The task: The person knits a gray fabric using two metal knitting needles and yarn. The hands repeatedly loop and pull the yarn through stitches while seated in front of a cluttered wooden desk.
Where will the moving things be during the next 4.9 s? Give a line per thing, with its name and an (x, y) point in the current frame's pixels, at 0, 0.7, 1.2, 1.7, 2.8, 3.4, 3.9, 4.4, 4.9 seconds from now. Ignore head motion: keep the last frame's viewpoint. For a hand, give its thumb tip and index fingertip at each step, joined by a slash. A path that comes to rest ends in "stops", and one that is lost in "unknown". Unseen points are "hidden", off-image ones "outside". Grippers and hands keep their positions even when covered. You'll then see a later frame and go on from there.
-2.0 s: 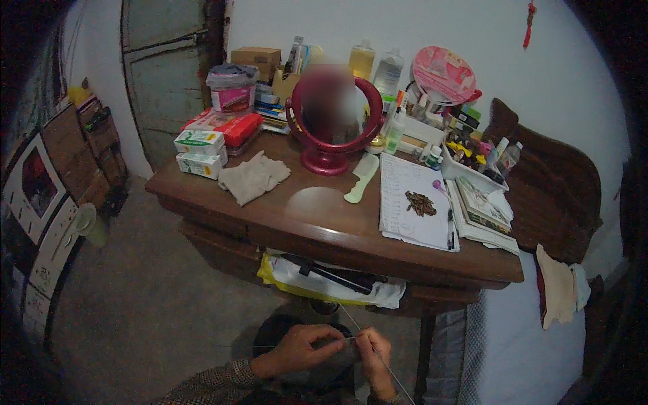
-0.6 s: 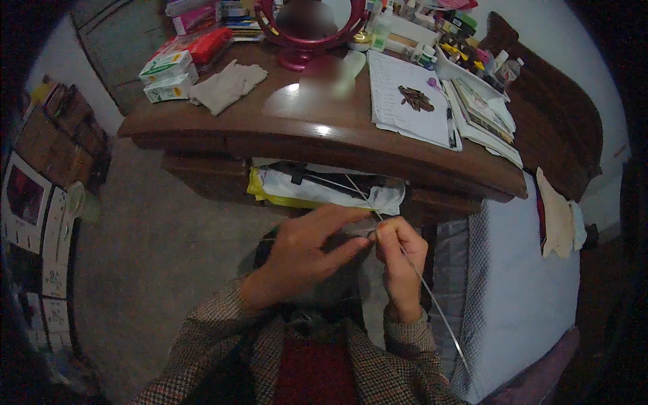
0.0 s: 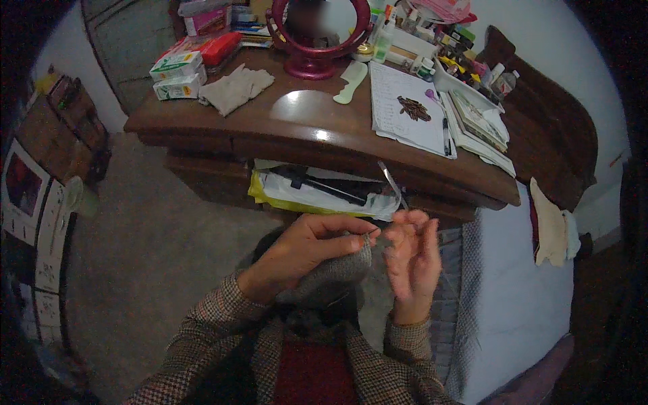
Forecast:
gray knitted fabric: (334, 273) (332, 282) (332, 283) (331, 282) (337, 293) (339, 288) (334, 295) (336, 283) (327, 278)
long metal knitting needle: (423, 243) (416, 249) (445, 292) (425, 297) (418, 295) (416, 303) (402, 293) (417, 293) (404, 281)
metal knitting needle with stitches: (362, 236) (367, 239) (369, 245) (372, 240) (374, 252) (370, 243) hidden hidden hidden
left hand: (358, 244)/(371, 229) (358, 246)/(367, 236) (351, 245)/(368, 240) (349, 241)/(358, 232) (363, 260)/(369, 250) (362, 251)/(366, 241) (368, 254)/(367, 248) (355, 242)/(367, 233) (347, 236)/(352, 234)
right hand: (438, 221)/(410, 211) (425, 270)/(402, 230) (425, 278)/(409, 290) (392, 272)/(393, 259) (380, 270)/(382, 254) (380, 263)/(382, 242) (337, 270)/(357, 227) (384, 257)/(385, 247) (377, 263)/(378, 252)

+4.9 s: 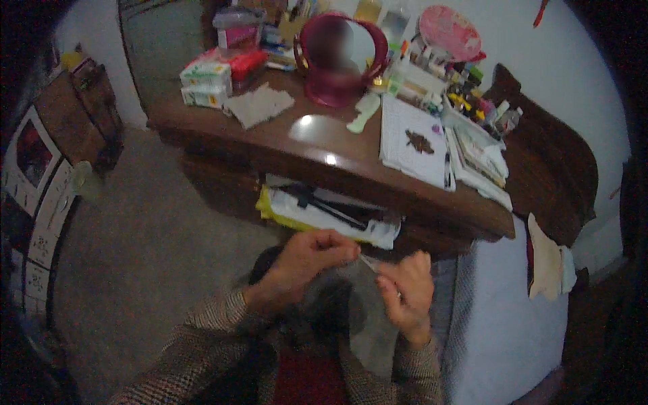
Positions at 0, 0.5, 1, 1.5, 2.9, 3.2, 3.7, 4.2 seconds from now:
gray knitted fabric: (328, 288) (332, 291) (323, 298) (324, 303) (344, 300) (339, 298) stops
long metal knitting needle: (399, 296) (394, 302) (393, 318) (393, 321) (428, 320) (408, 316) (393, 307) (392, 308)
left hand: (350, 250)/(355, 249) (353, 252)/(354, 248) (349, 264)/(352, 261) (348, 268)/(351, 267) (357, 288)/(353, 287) (359, 269)/(361, 260) stops
right hand: (376, 277)/(378, 267) (366, 267)/(367, 254) (415, 239)/(418, 223) (455, 264)/(442, 255) (387, 269)/(385, 268) (371, 264)/(369, 257) (359, 277)/(384, 259) (344, 298)/(375, 258)

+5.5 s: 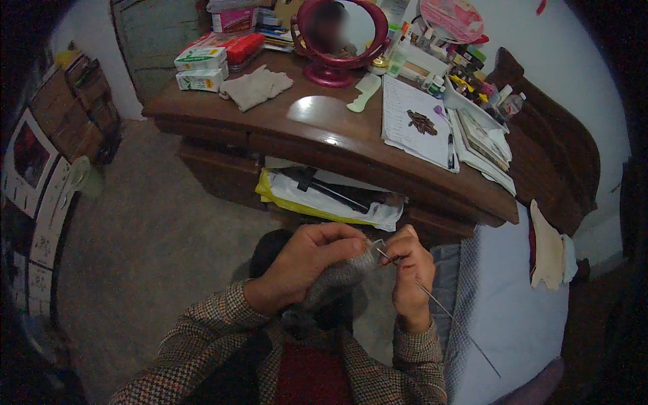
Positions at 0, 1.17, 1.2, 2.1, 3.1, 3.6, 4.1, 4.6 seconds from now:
gray knitted fabric: (339, 278) (341, 281) (341, 281) (338, 289) (348, 284) (344, 285) (327, 280) (321, 257)
long metal knitting needle: (439, 306) (415, 309) (415, 309) (424, 311) (421, 294) (403, 313) (390, 294) (380, 278)
metal knitting needle with stitches: (371, 244) (373, 247) (373, 248) (334, 258) (370, 256) hidden hidden hidden
left hand: (358, 246)/(365, 242) (363, 251)/(367, 249) (363, 251)/(367, 250) (363, 261)/(362, 252) (363, 262)/(366, 252) (359, 255)/(363, 253) (353, 236)/(358, 239) (338, 215)/(341, 220)
right hand: (401, 262)/(387, 257) (386, 259)/(378, 253) (388, 260)/(378, 253) (391, 257)/(378, 254) (407, 268)/(374, 259) (372, 263)/(373, 259) (346, 245)/(368, 245) (436, 216)/(430, 217)

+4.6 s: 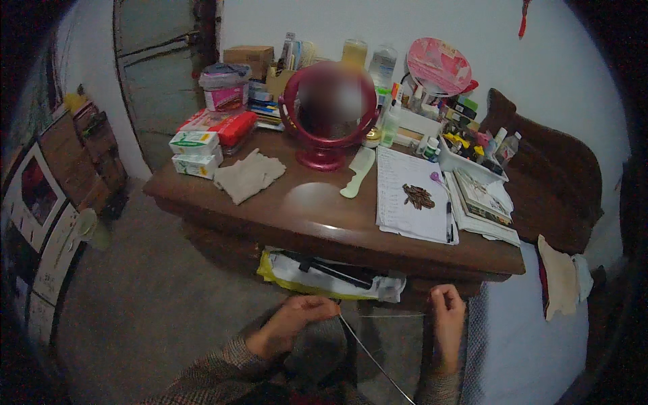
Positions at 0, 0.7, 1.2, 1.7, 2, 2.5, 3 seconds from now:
gray knitted fabric: (318, 346) (320, 317) (321, 312) (324, 319) (324, 320) (330, 335) (337, 361)
long metal knitting needle: (377, 362) (366, 318) (361, 312) (364, 318) (364, 322) (399, 355) (406, 370)
left hand: (332, 308)/(336, 311) (335, 288)/(339, 293) (332, 284)/(336, 288) (335, 290)/(338, 295) (332, 289)/(336, 295) (346, 295)/(350, 301) (355, 334)/(363, 326)
right hand: (433, 295)/(428, 295) (419, 268)/(398, 270) (340, 286)/(340, 286) (402, 271)/(385, 278) (345, 291)/(340, 292) (426, 283)/(420, 277) (373, 340)/(377, 331)

